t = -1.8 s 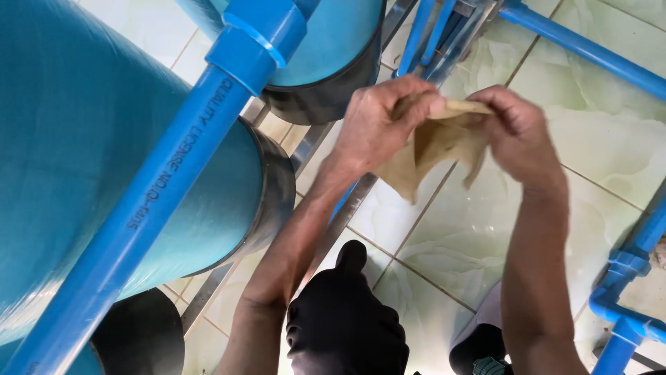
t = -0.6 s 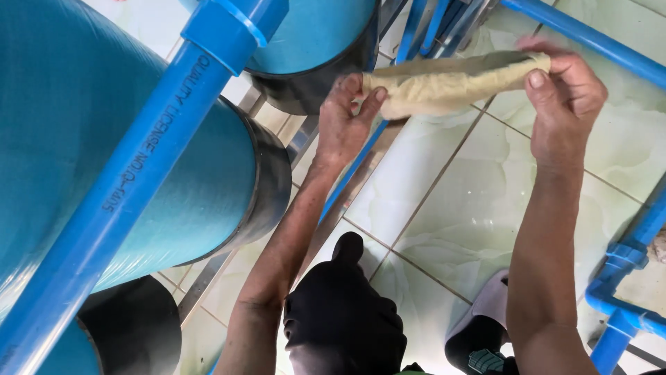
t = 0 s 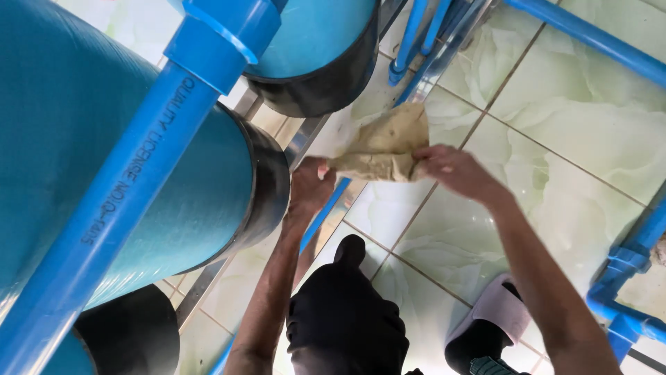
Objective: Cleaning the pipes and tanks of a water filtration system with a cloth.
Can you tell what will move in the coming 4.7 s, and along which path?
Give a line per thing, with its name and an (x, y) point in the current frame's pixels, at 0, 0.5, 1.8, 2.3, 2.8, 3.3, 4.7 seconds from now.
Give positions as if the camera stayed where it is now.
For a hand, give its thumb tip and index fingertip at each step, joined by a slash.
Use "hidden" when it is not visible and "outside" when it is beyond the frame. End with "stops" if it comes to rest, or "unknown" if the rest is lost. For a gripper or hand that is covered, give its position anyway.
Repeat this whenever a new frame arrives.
beige cleaning cloth: (387, 149) (386, 148) (394, 143) (423, 95) (422, 70) outside outside
left hand: (332, 165)/(326, 159) (334, 169)/(336, 153) (366, 168)/(368, 149) (400, 120)/(403, 103) (407, 93)/(410, 79) (449, 27)/(454, 1) (477, 27)/outside
right hand: (425, 170)/(418, 170) (438, 159)/(443, 150) (390, 168)/(398, 150) (414, 116)/(432, 99) (418, 97)/(435, 76) (467, 15)/outside outside

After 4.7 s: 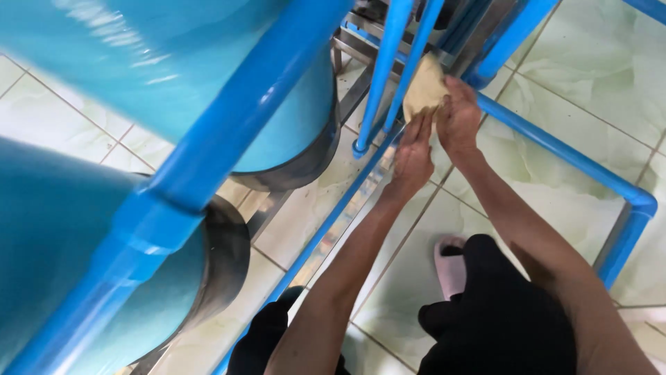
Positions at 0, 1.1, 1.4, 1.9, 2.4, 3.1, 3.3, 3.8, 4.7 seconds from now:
beige cleaning cloth: (425, 89) (417, 83) (393, 80) (390, 71) (394, 73) (384, 70) (371, 57) (408, 59) (390, 62)
left hand: (425, 149)/(428, 111) (448, 139)/(432, 107) (449, 135)/(431, 105) (447, 140)/(435, 106) (450, 140)/(438, 106) (414, 103)/(396, 85) (403, 67)/(389, 63) (421, 113)/(409, 106) (419, 119)/(407, 108)
right hand: (451, 98)/(450, 80) (429, 92)/(420, 80) (398, 70)/(397, 68) (395, 62)/(395, 59) (395, 63)/(399, 58) (397, 67)/(389, 48) (376, 53)/(364, 36) (420, 57)/(411, 42) (410, 46)/(403, 42)

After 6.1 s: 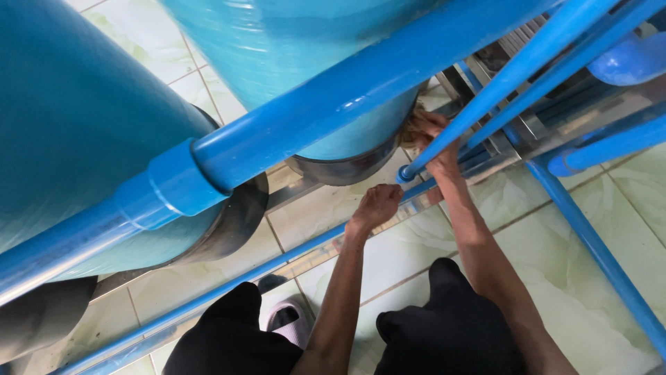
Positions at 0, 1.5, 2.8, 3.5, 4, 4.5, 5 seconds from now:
beige cleaning cloth: (413, 127) (411, 231) (270, 231) (281, 221) (266, 219) (253, 217) (258, 220)
left hand: (397, 190)/(398, 194) (376, 222)/(382, 216) (297, 248)/(288, 231) (303, 227)/(295, 211) (260, 218)/(245, 200) (271, 213)/(280, 198) (257, 208)/(245, 192)
right hand: (422, 122)/(421, 114) (426, 207)/(408, 204) (338, 271)/(329, 272) (346, 281)/(337, 282) (357, 275)/(349, 276) (290, 252)/(280, 237) (283, 244)/(277, 241)

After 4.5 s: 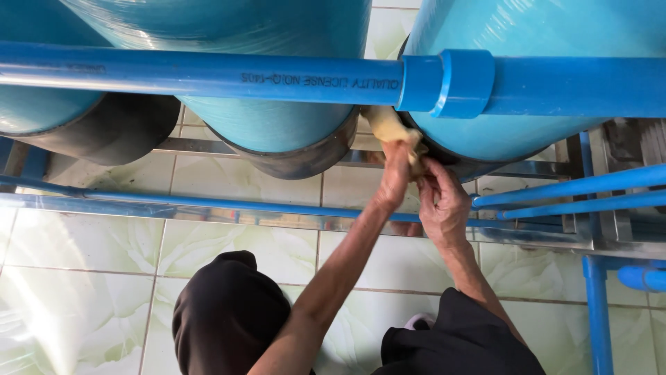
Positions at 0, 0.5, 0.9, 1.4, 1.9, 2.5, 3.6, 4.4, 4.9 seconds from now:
beige cleaning cloth: (395, 133) (419, 136) (425, 147) (514, 208) (511, 228) (544, 208) (493, 177) (523, 194) (576, 172)
left hand: (406, 142)/(412, 135) (425, 125)/(416, 106) (449, 170)/(446, 155) (515, 238)/(522, 216) (515, 268)/(544, 229) (517, 236)/(516, 208) (452, 204)/(444, 202) (478, 193)/(480, 188) (511, 197)/(513, 195)
right hand: (421, 180)/(425, 162) (431, 167)/(433, 161) (452, 208)/(457, 202) (509, 240)/(514, 218) (532, 239)/(506, 218) (532, 212)/(520, 201) (483, 173)/(478, 171) (536, 184)/(537, 175) (597, 168)/(585, 153)

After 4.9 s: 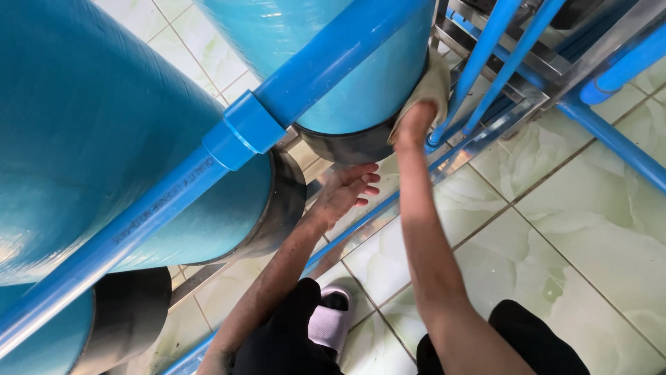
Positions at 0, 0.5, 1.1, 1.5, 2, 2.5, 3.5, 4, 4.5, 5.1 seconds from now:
beige cleaning cloth: (428, 94) (422, 86) (419, 99) (409, 151) (422, 125) (435, 138) (455, 99) (379, 114) (445, 61) (460, 39)
left hand: (365, 176)/(375, 166) (370, 187)/(383, 178) (371, 194)/(378, 191) (360, 209)/(365, 201) (347, 199)/(358, 193) (359, 182)/(372, 179) (368, 145)/(349, 132) (320, 161)/(315, 155) (355, 140)/(341, 119) (359, 132)/(358, 120)
right hand: (434, 81)/(424, 72) (414, 99)/(417, 92) (412, 105)/(412, 95) (360, 167)/(369, 152) (383, 139)/(401, 126) (398, 144)/(403, 136) (430, 99)/(443, 81) (388, 99)/(404, 79) (385, 94)/(402, 69) (376, 58)/(401, 30)

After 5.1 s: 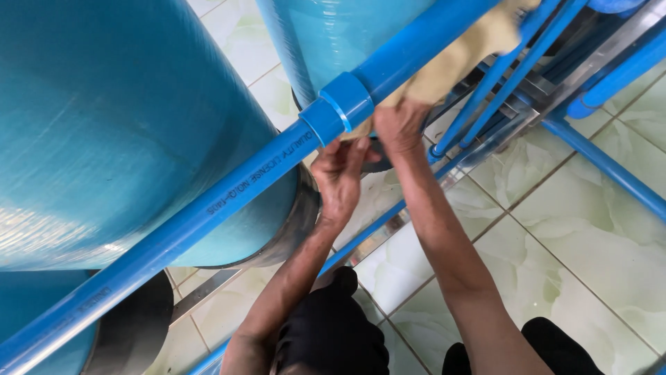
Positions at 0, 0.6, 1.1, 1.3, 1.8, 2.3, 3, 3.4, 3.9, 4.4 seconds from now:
beige cleaning cloth: (445, 68) (426, 94) (353, 143) (372, 149) (359, 138) (341, 103) (375, 104) (489, 56) (417, 124) (328, 87)
left hand: (363, 142)/(362, 132) (369, 151)/(370, 152) (358, 191)/(362, 194) (349, 203)/(354, 196) (351, 146)/(335, 127) (394, 139)/(383, 130) (412, 126)/(398, 86) (469, 84)/(485, 40) (406, 161)/(410, 128) (387, 121)/(377, 116)
right hand: (374, 82)/(396, 59) (382, 118)/(389, 106) (347, 149)/(356, 143) (347, 170)/(361, 142) (352, 155)/(387, 125) (389, 151)/(388, 131) (414, 142)/(412, 140) (477, 128)/(456, 114) (440, 148)/(440, 141) (375, 166)/(382, 128)

